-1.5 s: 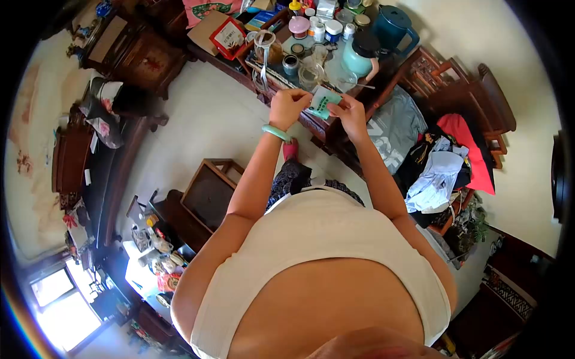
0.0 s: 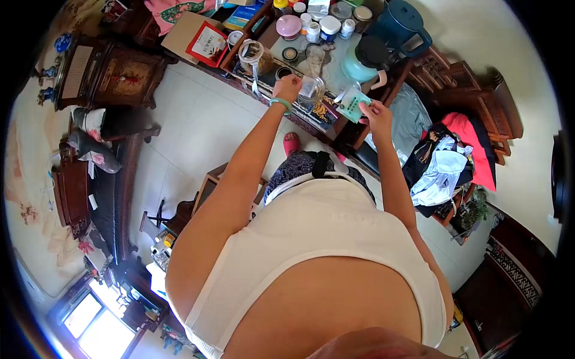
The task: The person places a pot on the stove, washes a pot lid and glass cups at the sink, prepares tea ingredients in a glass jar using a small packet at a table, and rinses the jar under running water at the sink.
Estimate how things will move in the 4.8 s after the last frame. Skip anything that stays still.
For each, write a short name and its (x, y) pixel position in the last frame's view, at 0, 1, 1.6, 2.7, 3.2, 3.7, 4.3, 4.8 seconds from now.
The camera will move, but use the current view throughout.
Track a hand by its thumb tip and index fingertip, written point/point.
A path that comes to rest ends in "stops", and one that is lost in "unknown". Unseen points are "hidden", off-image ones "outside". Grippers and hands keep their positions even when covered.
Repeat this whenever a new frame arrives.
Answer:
small green and white packet: (353, 105) (360, 104) (359, 107) (362, 113) (336, 113) (325, 116) (310, 129) (306, 125)
clear glass jar with gray strap: (254, 57) (254, 57) (254, 57) (254, 57) (254, 57) (254, 57) (254, 54) (234, 66)
left hand: (302, 82)/(298, 81) (311, 97)/(313, 92) (314, 98)/(316, 88) (316, 97)/(316, 89) (329, 117)/(326, 110) (270, 66)/(238, 59) (266, 60)/(238, 47) (240, 78)/(216, 49)
right hand: (361, 102)/(361, 104) (368, 104)/(368, 107) (367, 107)/(367, 108) (368, 116)/(369, 112) (341, 116)/(345, 103) (334, 109)/(333, 103) (321, 123)/(321, 119) (319, 118)/(317, 116)

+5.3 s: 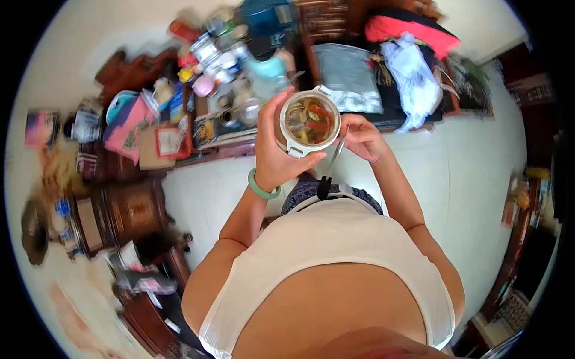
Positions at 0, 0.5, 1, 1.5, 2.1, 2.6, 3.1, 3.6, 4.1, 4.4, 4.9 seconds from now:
small green and white packet: (336, 154) (488, 226) (501, 260) (498, 291) (506, 305) (492, 326) (494, 336) (480, 349) outside outside outside
clear glass jar with gray strap: (308, 122) (503, 206) (516, 248) (511, 276) (515, 293) (504, 319) (502, 328) (489, 346) (482, 356) outside outside
left hand: (326, 152)/(287, 94) (488, 223)/(514, 192) (511, 254)/(524, 240) (509, 278)/(517, 274) (514, 295)/(518, 292) (504, 320)/(506, 319) (501, 328)/(504, 327) (489, 345)/(490, 346) (482, 357)/(483, 356) outside outside
right hand: (350, 136)/(344, 136) (496, 228)/(494, 225) (502, 266)/(503, 262) (496, 296)/(496, 296) (504, 309)/(503, 309) (491, 329)/(491, 328) (493, 338)/(493, 337) (479, 351)/(479, 351) outside outside outside

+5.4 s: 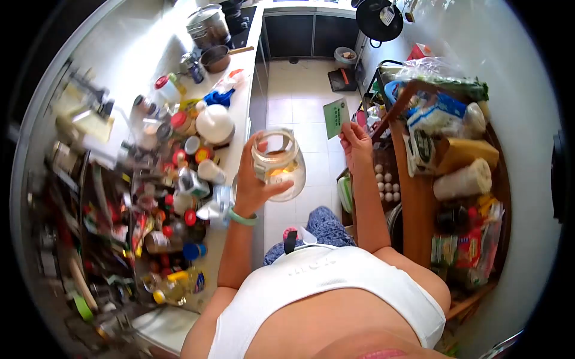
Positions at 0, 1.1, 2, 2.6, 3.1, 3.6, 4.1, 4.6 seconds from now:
small green and white packet: (337, 118) (341, 36) hidden hidden hidden hidden hidden hidden
clear glass jar with gray strap: (279, 164) outside outside outside outside outside stops
left hand: (292, 186)/(263, 138) outside outside outside outside outside outside outside
right hand: (345, 126)/(343, 124) (343, 38)/(343, 37) (325, 8)/(324, 9) outside outside outside outside outside

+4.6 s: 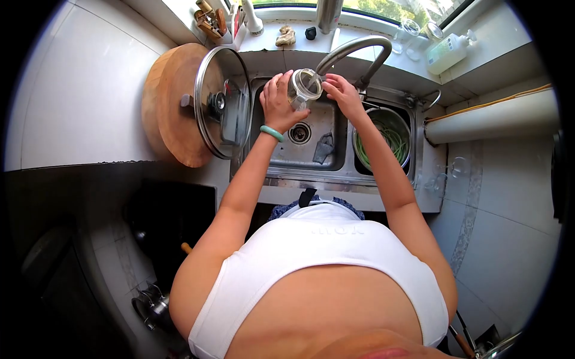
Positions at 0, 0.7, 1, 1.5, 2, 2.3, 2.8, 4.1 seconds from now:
clear glass jar with gray strap: (304, 90) (302, 91) (305, 92) (297, 89) (302, 110) (298, 111) (290, 115) (293, 100)
left hand: (306, 109)/(291, 73) (304, 110)/(291, 75) (310, 109)/(296, 75) (301, 107)/(288, 73) (301, 124)/(297, 86) (287, 114)/(282, 86) (270, 121)/(283, 107) (268, 107)/(283, 94)
right hand: (326, 85)/(326, 78) (322, 88)/(326, 78) (307, 105)/(307, 89) (314, 101)/(313, 95) (312, 92)/(310, 81) (311, 94)/(316, 93) (302, 92)/(307, 92) (376, 100)/(368, 108)

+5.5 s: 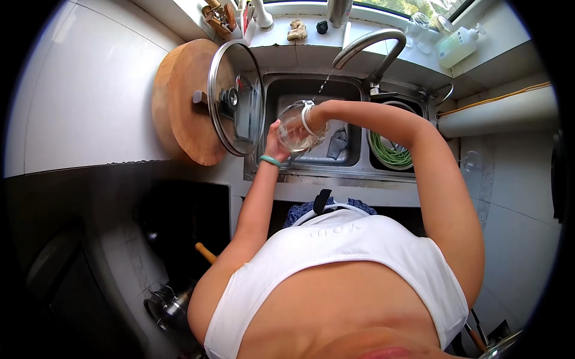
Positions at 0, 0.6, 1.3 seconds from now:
clear glass jar with gray strap: (300, 127) (308, 117) (307, 119)
left hand: (277, 120)/(297, 119) (286, 109)/(301, 106) (286, 112)/(303, 109)
right hand: (304, 140)/(290, 137) (289, 121)/(285, 117) (311, 131)/(299, 130)

